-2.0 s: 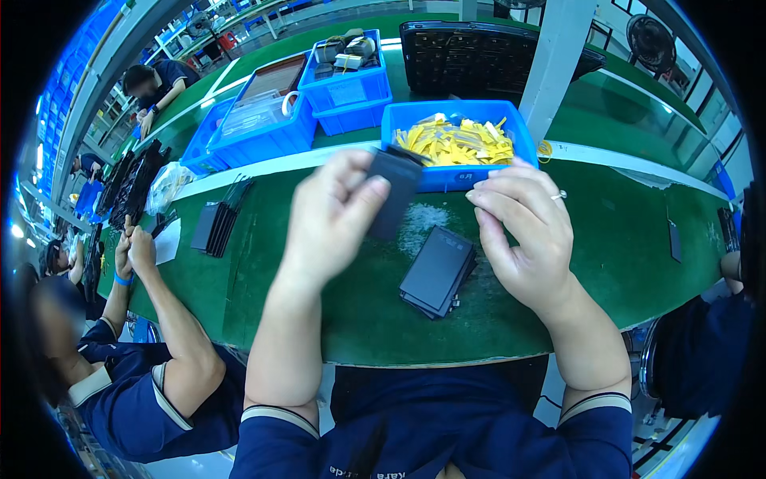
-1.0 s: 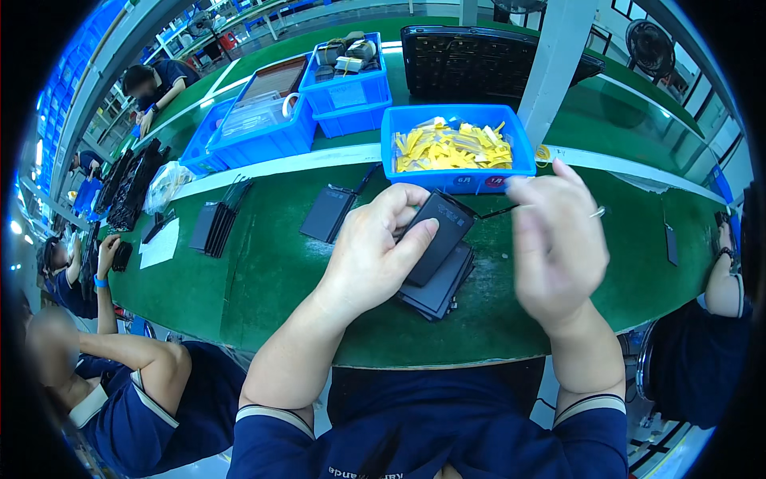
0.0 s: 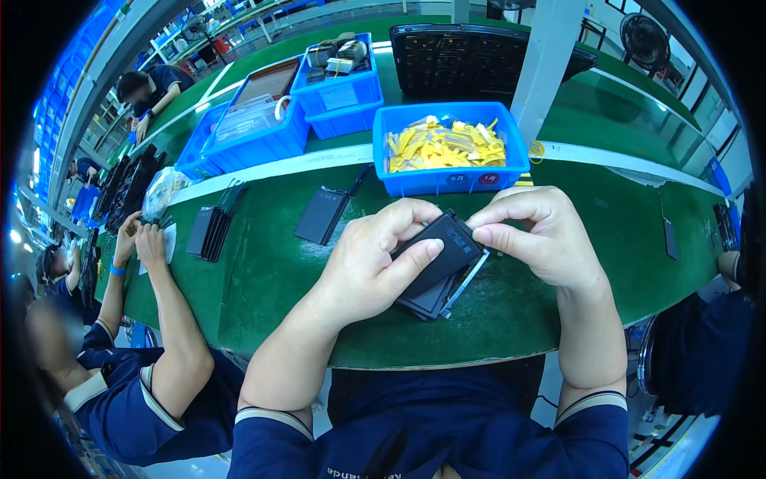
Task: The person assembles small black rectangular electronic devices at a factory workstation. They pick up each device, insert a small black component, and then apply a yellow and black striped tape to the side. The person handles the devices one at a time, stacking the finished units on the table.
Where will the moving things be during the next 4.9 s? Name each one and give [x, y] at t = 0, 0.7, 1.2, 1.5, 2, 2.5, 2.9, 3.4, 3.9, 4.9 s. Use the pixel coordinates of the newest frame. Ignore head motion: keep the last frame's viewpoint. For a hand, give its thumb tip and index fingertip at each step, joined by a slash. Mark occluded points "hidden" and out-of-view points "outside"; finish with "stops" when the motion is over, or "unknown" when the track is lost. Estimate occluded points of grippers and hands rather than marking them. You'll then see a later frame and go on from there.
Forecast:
black rectangular battery with flex cable: [436, 254] [427, 251] [431, 256] [431, 266] [427, 260] [403, 239] [412, 240] [434, 264] [427, 274] hidden
black rectangular battery with flex cable: [321, 214] [321, 214] [321, 214] [321, 214] [321, 214] [321, 214] [321, 214] [321, 214] [328, 211] [426, 254]
left hand: [436, 246]/[435, 222] [445, 249]/[436, 204] [445, 240]/[437, 225] [450, 261]/[447, 245] [447, 259]/[436, 221] [419, 223]/[400, 191] [429, 225]/[412, 204] [447, 251]/[454, 225] [333, 222]/[309, 194] [447, 257]/[439, 213]
right hand: [477, 238]/[474, 228] [464, 230]/[472, 215] [460, 244]/[466, 239] [461, 263]/[467, 251] [457, 246]/[457, 234] [442, 257]/[439, 258] [452, 262]/[462, 260] [471, 214]/[476, 224] [468, 230]/[467, 226] [477, 219]/[477, 214]

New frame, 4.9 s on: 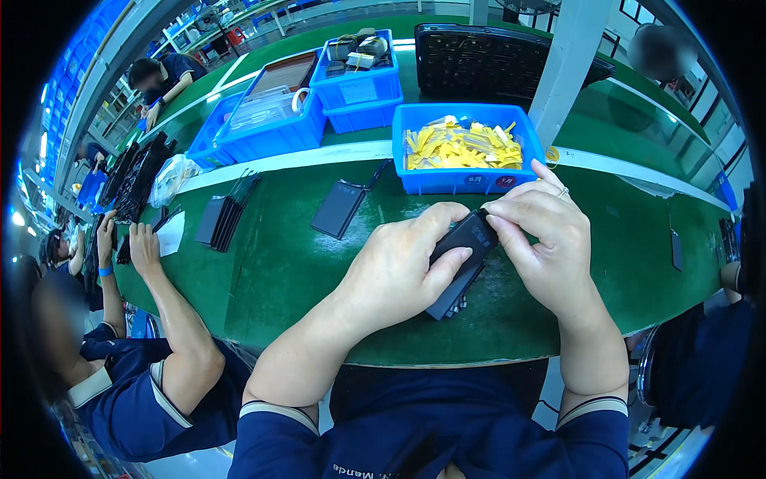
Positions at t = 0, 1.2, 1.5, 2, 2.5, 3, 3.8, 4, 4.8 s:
black rectangular battery with flex cable: [457, 254] [448, 254] [452, 257] [461, 261] [450, 246] [453, 258] [446, 258] [429, 240] [431, 240]
left hand: [466, 257]/[460, 214] [460, 248]/[460, 222] [461, 253]/[462, 226] [469, 262]/[465, 228] [463, 240]/[453, 207] [465, 248]/[462, 232] [467, 264]/[455, 221] [449, 235]/[429, 190] [450, 228]/[432, 199]
right hand: [496, 221]/[497, 216] [496, 232]/[488, 223] [493, 234]/[490, 231] [501, 239]/[499, 234] [490, 231]/[494, 213] [481, 253]/[489, 244] [475, 250]/[478, 240] [461, 260]/[459, 256] [472, 261]/[476, 260]

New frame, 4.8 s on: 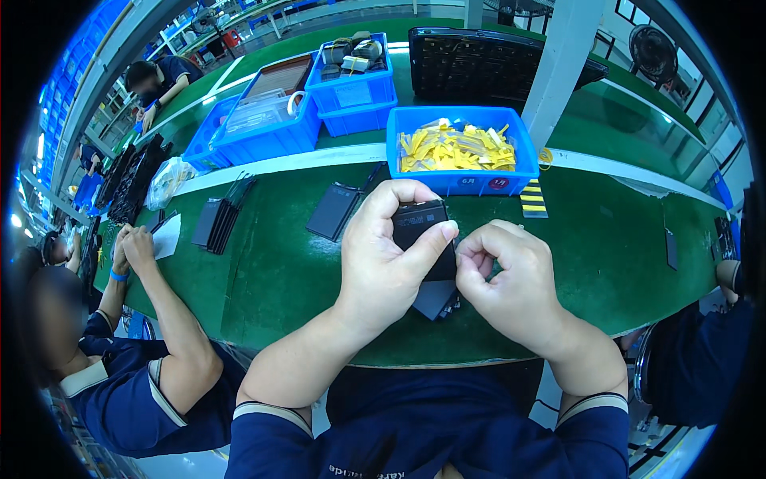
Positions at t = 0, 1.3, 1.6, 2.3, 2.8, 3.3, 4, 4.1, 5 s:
black rectangular battery with flex cable: [424, 241] [435, 271] [435, 271] hidden hidden hidden hidden hidden hidden
black rectangular battery with flex cable: hidden [329, 185] [424, 205] [457, 250] [451, 236] [454, 255] [457, 257] [456, 259] [445, 258]
left hand: [443, 229]/[425, 200] [324, 183]/[315, 176] [417, 209]/[411, 184] [462, 252]/[456, 220] [439, 233]/[440, 210] [455, 256]/[454, 229] [456, 264]/[451, 227] [455, 262]/[454, 229] [457, 248]/[450, 231]
right hand: [465, 261]/[469, 260] [482, 223]/[479, 218] [494, 214]/[494, 201] [493, 221]/[494, 206] [550, 172]/[529, 171] [486, 236]/[488, 234] [501, 239]/[500, 228] [497, 238]/[499, 228] [477, 255]/[481, 246]

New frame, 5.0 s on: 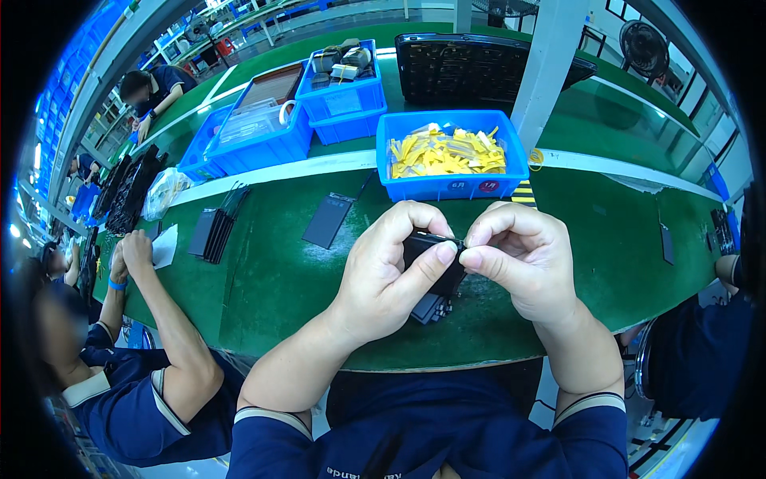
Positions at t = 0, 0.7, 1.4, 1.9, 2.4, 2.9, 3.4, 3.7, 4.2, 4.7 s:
black rectangular battery with flex cable: [433, 263] [434, 276] [406, 243] [410, 245] [410, 247] [428, 271] [428, 271] [428, 271] hidden hidden
black rectangular battery with flex cable: [328, 220] [328, 220] [328, 220] [328, 220] [328, 220] [328, 220] [336, 220] [330, 216] [429, 246] [445, 262]
left hand: [445, 253]/[439, 236] [456, 270]/[451, 254] [424, 236]/[397, 194] [434, 235]/[407, 205] [426, 220]/[428, 201] [412, 217]/[416, 178] [342, 230]/[318, 198] [334, 216]/[314, 198] [437, 243]/[436, 219] [454, 256]/[452, 231]
right hand: [465, 259]/[469, 250] [467, 275]/[472, 255] [446, 261]/[441, 258] [451, 267]/[454, 259] [463, 236]/[467, 222] [469, 233]/[467, 221] [452, 283]/[441, 248] [458, 266]/[450, 239] [480, 222]/[478, 207] [488, 222]/[481, 212]

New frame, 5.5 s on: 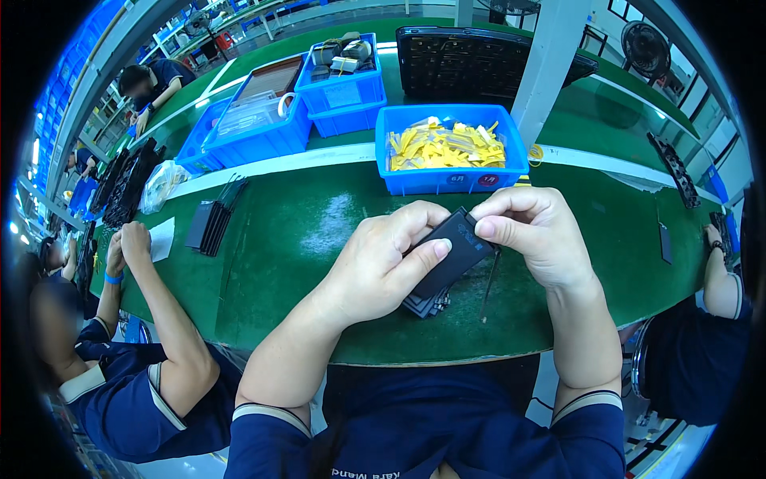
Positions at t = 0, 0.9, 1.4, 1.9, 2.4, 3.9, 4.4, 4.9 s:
black rectangular battery with flex cable: [448, 253] [445, 258] [433, 245] [431, 262] [440, 267] [413, 233] [443, 260] [436, 266]
stack of black rectangular batteries: [430, 302] [430, 302] [430, 302] [430, 302] [430, 302] [430, 302] [430, 302] [449, 286]
left hand: [445, 247]/[447, 230] [449, 257]/[446, 233] [445, 241]/[438, 208] [448, 251]/[441, 235] [463, 264]/[453, 232] [429, 221]/[411, 196] [448, 231]/[458, 217] [428, 321]/[399, 238]
right hand: [478, 227]/[472, 223] [489, 237]/[485, 228] [473, 233]/[474, 223] [464, 254]/[470, 248] [470, 247]/[471, 230] [451, 250]/[455, 251] [482, 191]/[476, 191] [472, 236]/[441, 216]

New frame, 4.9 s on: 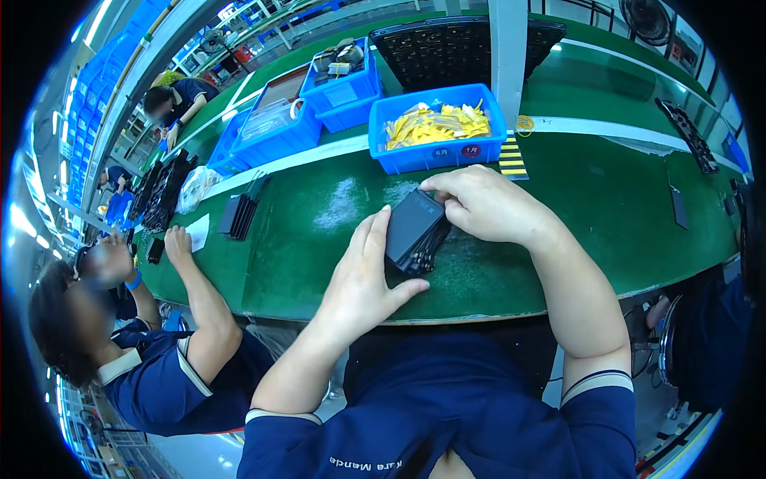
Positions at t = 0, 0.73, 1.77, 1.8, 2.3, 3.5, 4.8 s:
black rectangular battery with flex cable: [413, 225] [414, 220] [359, 228] [359, 228] [359, 226] [225, 207] [227, 208]
stack of black rectangular batteries: [419, 238] [423, 239] [355, 240] [355, 240] [351, 235] [230, 214] [229, 213]
left hand: [421, 283]/[386, 206] [416, 275]/[384, 217] [362, 274]/[333, 222] [362, 274]/[334, 222] [357, 270]/[335, 218] [244, 234]/[213, 211] [231, 224]/[218, 216]
right hand: [455, 201]/[427, 187] [454, 206]/[422, 178] [424, 230]/[392, 198] [423, 231]/[391, 199] [424, 230]/[400, 193] [435, 229]/[407, 197] [430, 239]/[406, 215]

